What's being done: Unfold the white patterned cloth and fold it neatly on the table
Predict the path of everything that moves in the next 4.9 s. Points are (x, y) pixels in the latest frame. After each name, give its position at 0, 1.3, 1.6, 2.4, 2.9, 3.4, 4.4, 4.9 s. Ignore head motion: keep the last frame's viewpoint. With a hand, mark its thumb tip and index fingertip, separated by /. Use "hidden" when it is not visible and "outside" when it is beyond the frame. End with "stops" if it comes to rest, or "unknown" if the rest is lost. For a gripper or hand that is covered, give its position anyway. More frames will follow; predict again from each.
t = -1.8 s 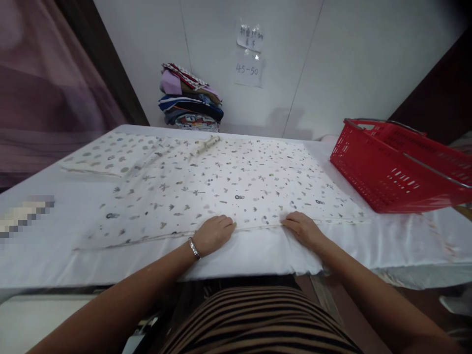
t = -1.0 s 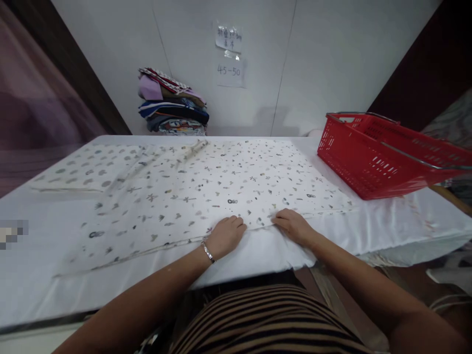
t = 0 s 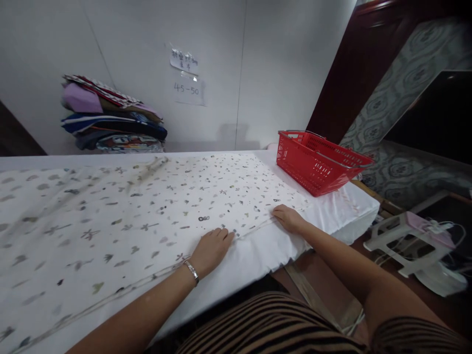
white cloth with small printed pattern: (177, 199) (180, 196) (181, 194) (185, 193) stops
left hand: (226, 243)/(232, 239) (235, 238)/(240, 239) (235, 238)/(240, 239) (235, 237)/(241, 239) (234, 238)/(241, 239) (233, 239)/(241, 239) (251, 230)/(249, 233) (247, 233)/(249, 236)
right hand: (275, 216)/(270, 217) (289, 216)/(282, 214) (304, 211)/(296, 210) (305, 202)/(308, 206) (305, 200)/(309, 204) (307, 195)/(308, 197) (295, 211)/(291, 211) (298, 212)/(293, 214)

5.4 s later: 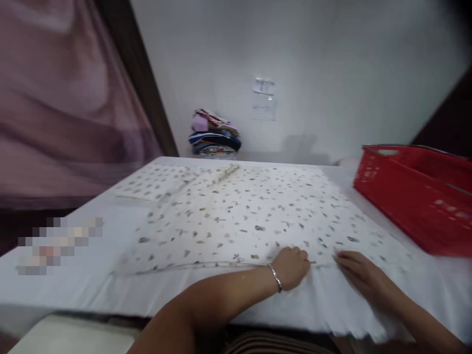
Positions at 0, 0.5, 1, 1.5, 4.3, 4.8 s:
left hand: (302, 269)/(301, 269) (256, 273)/(254, 270) (215, 264)/(216, 262) (213, 271)/(212, 271) (151, 197)/(152, 203) (150, 206)/(147, 215)
right hand: (348, 268)/(338, 259) (281, 273)/(273, 268) (252, 267)/(250, 269) (250, 271)/(248, 273) unknown

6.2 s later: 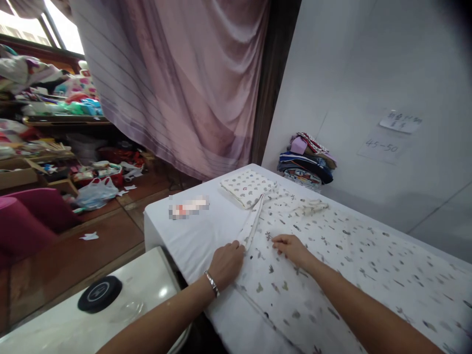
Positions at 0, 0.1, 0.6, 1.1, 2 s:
white cloth with small printed pattern: (350, 270) (351, 266) (339, 247) (332, 254) (344, 268)
left hand: (241, 255)/(242, 256) (243, 256)/(243, 258) (233, 237)/(228, 250) (224, 244)/(224, 239) (222, 255)/(219, 234)
right hand: (275, 245)/(271, 244) (273, 234)/(269, 232) (250, 219)/(250, 221) (240, 239)/(234, 231) (229, 255)/(224, 257)

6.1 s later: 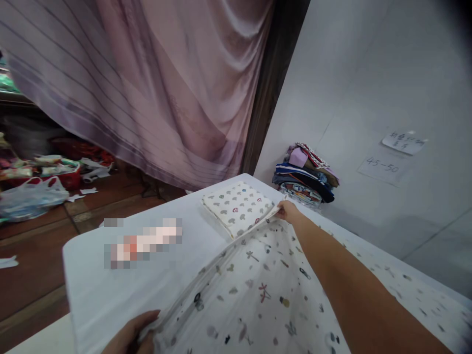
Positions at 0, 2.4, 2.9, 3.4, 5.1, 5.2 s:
white cloth with small printed pattern: (302, 290) outside outside outside outside outside
right hand: (277, 206)/(277, 203) outside unknown

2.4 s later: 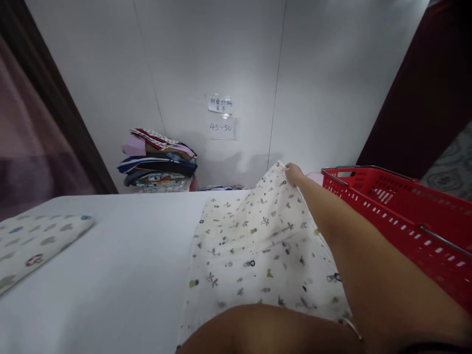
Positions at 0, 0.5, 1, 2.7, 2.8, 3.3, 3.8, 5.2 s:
white cloth with small printed pattern: (262, 251) (262, 264) (261, 287) (254, 278) (255, 279) (258, 284) (265, 307) (268, 309)

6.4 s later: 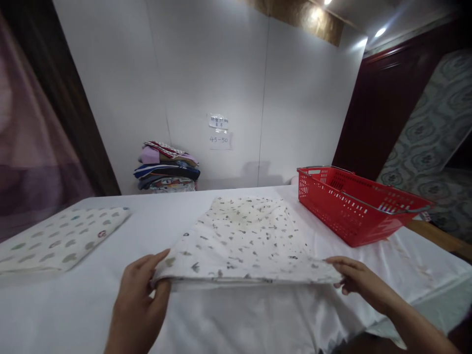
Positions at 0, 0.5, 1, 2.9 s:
white cloth with small printed pattern: (249, 238) (246, 224) (236, 134) (214, 242)
left hand: (164, 280)/(167, 254) (185, 220)/(191, 217) (182, 81)/(177, 82) (154, 291)/(154, 292)
right hand: (332, 264)/(326, 261) (307, 227)/(305, 226) (294, 125)/(294, 121) (280, 256)/(285, 269)

